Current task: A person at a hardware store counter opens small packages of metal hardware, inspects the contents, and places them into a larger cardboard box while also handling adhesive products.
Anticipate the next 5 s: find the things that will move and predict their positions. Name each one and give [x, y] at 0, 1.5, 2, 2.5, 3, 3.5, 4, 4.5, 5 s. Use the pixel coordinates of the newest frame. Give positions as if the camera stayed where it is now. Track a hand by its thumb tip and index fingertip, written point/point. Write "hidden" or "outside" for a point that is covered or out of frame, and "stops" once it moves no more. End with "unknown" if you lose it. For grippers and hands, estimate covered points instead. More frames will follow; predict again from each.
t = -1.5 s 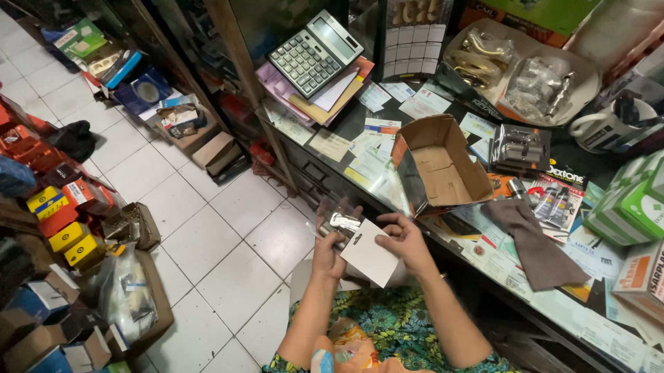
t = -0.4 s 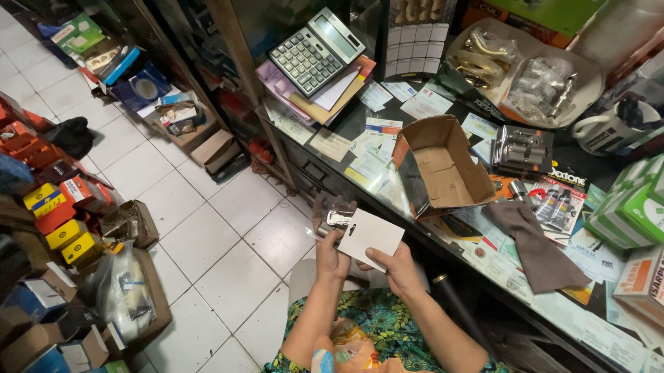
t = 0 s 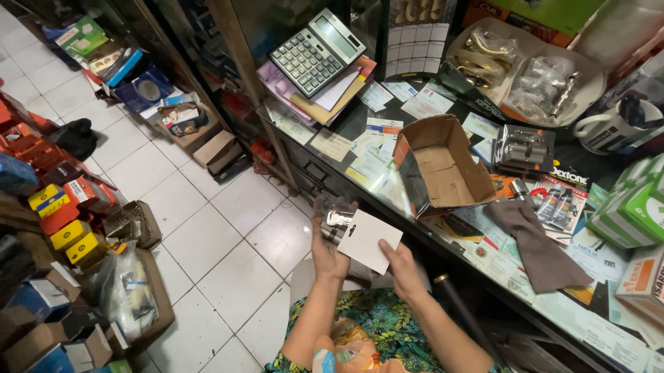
left hand: [315, 217]/[318, 200] [309, 214]/[331, 209] [338, 229]/[334, 227] [337, 226]/[334, 226] [334, 221]/[329, 222] [340, 221]/[331, 221] [338, 221]/[332, 221] [303, 227]/[333, 222] [337, 218]/[336, 220]
right hand: [381, 239]/[376, 240] [377, 239]/[373, 246] [371, 251]/[370, 258] [369, 253]/[367, 260] [369, 252]/[368, 255] [366, 253]/[365, 258] [366, 252]/[365, 257] [363, 248]/[362, 253] [365, 261]/[373, 248]

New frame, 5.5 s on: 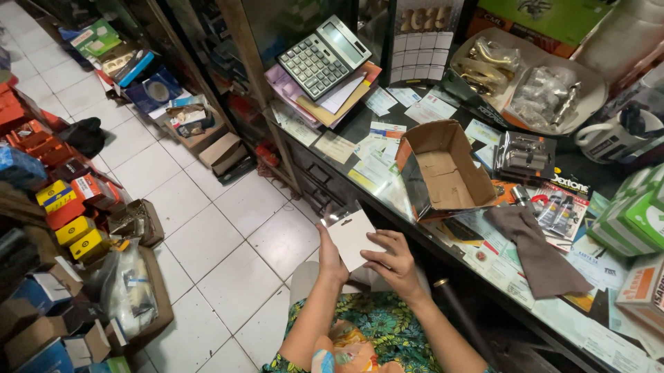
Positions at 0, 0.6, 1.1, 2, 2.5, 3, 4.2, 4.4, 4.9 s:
lock blister pack with white-backed card: [352, 237] [351, 235] [353, 230] [366, 241] [362, 244] [399, 238] [427, 139] [428, 132] [438, 144]
left hand: [312, 212]/[343, 213] [318, 218]/[344, 220] [321, 223]/[347, 214] [368, 235]/[354, 220] [359, 239]/[363, 229] [395, 227]/[408, 232] [425, 139]/[429, 106] [427, 135]/[427, 115] [426, 140]/[430, 127]
right hand: [363, 262]/[360, 251] [360, 259]/[360, 251] [363, 250]/[362, 242] [357, 223]/[364, 216] [402, 216]/[388, 213] [425, 222]/[422, 222] [437, 134]/[430, 131] [432, 130]/[431, 117] [557, 136]/[569, 141]

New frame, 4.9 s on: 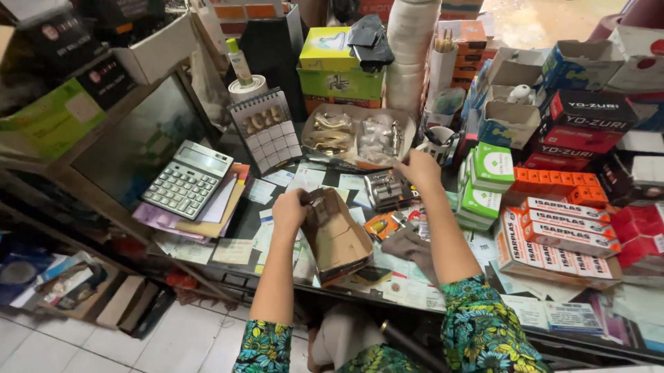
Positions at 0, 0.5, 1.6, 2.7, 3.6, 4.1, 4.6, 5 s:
dark lock cylinder blister pack: [388, 188] [388, 186] [324, 214] [312, 211] [318, 211] [318, 211] hidden hidden
dark lock cylinder blister pack: hidden hidden [386, 192] [386, 192] [384, 190] [358, 182] [321, 215] [313, 222]
left hand: [308, 208]/[306, 197] [308, 208]/[307, 196] [308, 207]/[308, 198] [311, 224]/[304, 201] [309, 219]/[303, 198] stops
right hand: [394, 166]/[405, 166] [401, 183]/[406, 176] [336, 204]/[321, 196] [311, 206]/[314, 196] [398, 188]/[401, 183] [376, 182]/[374, 172] [344, 208]/[331, 197] [324, 214]/[316, 211]

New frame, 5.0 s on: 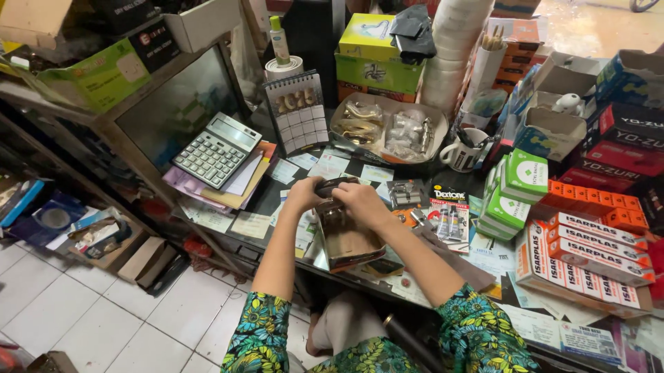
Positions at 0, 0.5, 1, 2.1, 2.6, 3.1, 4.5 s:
dark lock cylinder blister pack: [407, 193] [407, 193] [407, 192] [341, 209] [336, 216] [346, 207] [344, 209]
orange packaging card: [407, 217] [407, 217] [407, 217] [407, 217] [407, 217] [407, 217] [404, 197]
left hand: [329, 203]/[326, 185] [334, 218]/[326, 183] [329, 213]/[325, 185] [326, 214]/[325, 186] [327, 216]/[326, 184] [342, 229]/[329, 183] [339, 225]/[327, 186]
right hand: [344, 202]/[336, 197] [340, 193]/[340, 195] [399, 194]/[426, 188] [354, 229]/[349, 204] [348, 228]/[340, 206] [348, 221]/[343, 201] [413, 186]/[415, 176]

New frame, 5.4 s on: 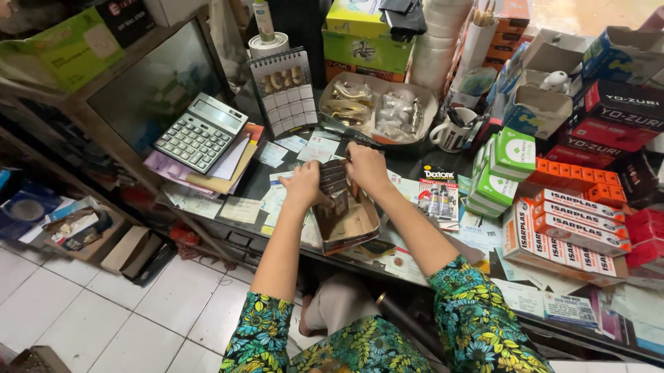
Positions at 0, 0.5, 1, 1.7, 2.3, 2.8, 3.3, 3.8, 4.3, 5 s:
gray-brown cloth: [465, 251] [465, 251] [465, 251] [465, 251] [428, 243] [428, 245] [442, 241] stops
metal lock cylinder with keys: hidden hidden hidden hidden hidden [400, 221] [400, 221] [400, 221] [397, 219] [441, 226]
left hand: [331, 208]/[318, 168] [332, 209]/[318, 168] [330, 208]/[318, 168] [334, 214]/[319, 152] [334, 195]/[316, 149] [327, 187]/[307, 155] [301, 195]/[289, 184] [297, 197]/[293, 188] [294, 197]/[296, 190] [303, 225]/[300, 218]
right hand: [349, 163]/[350, 155] [351, 162]/[348, 153] [378, 169]/[379, 159] [410, 206]/[408, 199] [412, 236]/[403, 226] [414, 256]/[404, 245] [400, 231]/[402, 215] [373, 191]/[375, 177] [398, 231]/[404, 217] [428, 238]/[434, 219]

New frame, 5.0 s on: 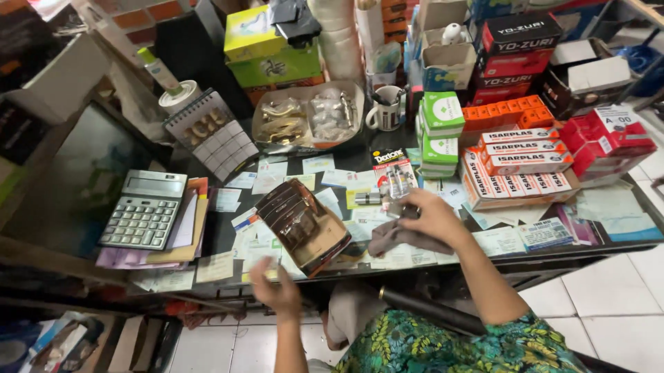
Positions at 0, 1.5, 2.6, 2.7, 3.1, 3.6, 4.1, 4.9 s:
gray-brown cloth: [407, 237] [416, 226] [234, 318] [235, 314] [288, 293] [341, 248] [371, 229] [374, 270]
metal lock cylinder with keys: [367, 198] [382, 205] [294, 277] [290, 280] [307, 260] [341, 255] [350, 246] [330, 269]
left hand: [276, 266]/[270, 261] [389, 216]/[383, 198] [303, 278]/[294, 263] [298, 279]/[291, 261] [305, 267]/[296, 257] [351, 261]/[337, 248] [342, 245]/[337, 235] [337, 280]/[320, 257]
right hand: [400, 224]/[399, 204] [420, 216]/[414, 205] [288, 268]/[280, 263] [283, 265]/[280, 264] [330, 246]/[318, 219] [352, 237]/[343, 225] [362, 232]/[352, 222] [358, 279]/[336, 258]

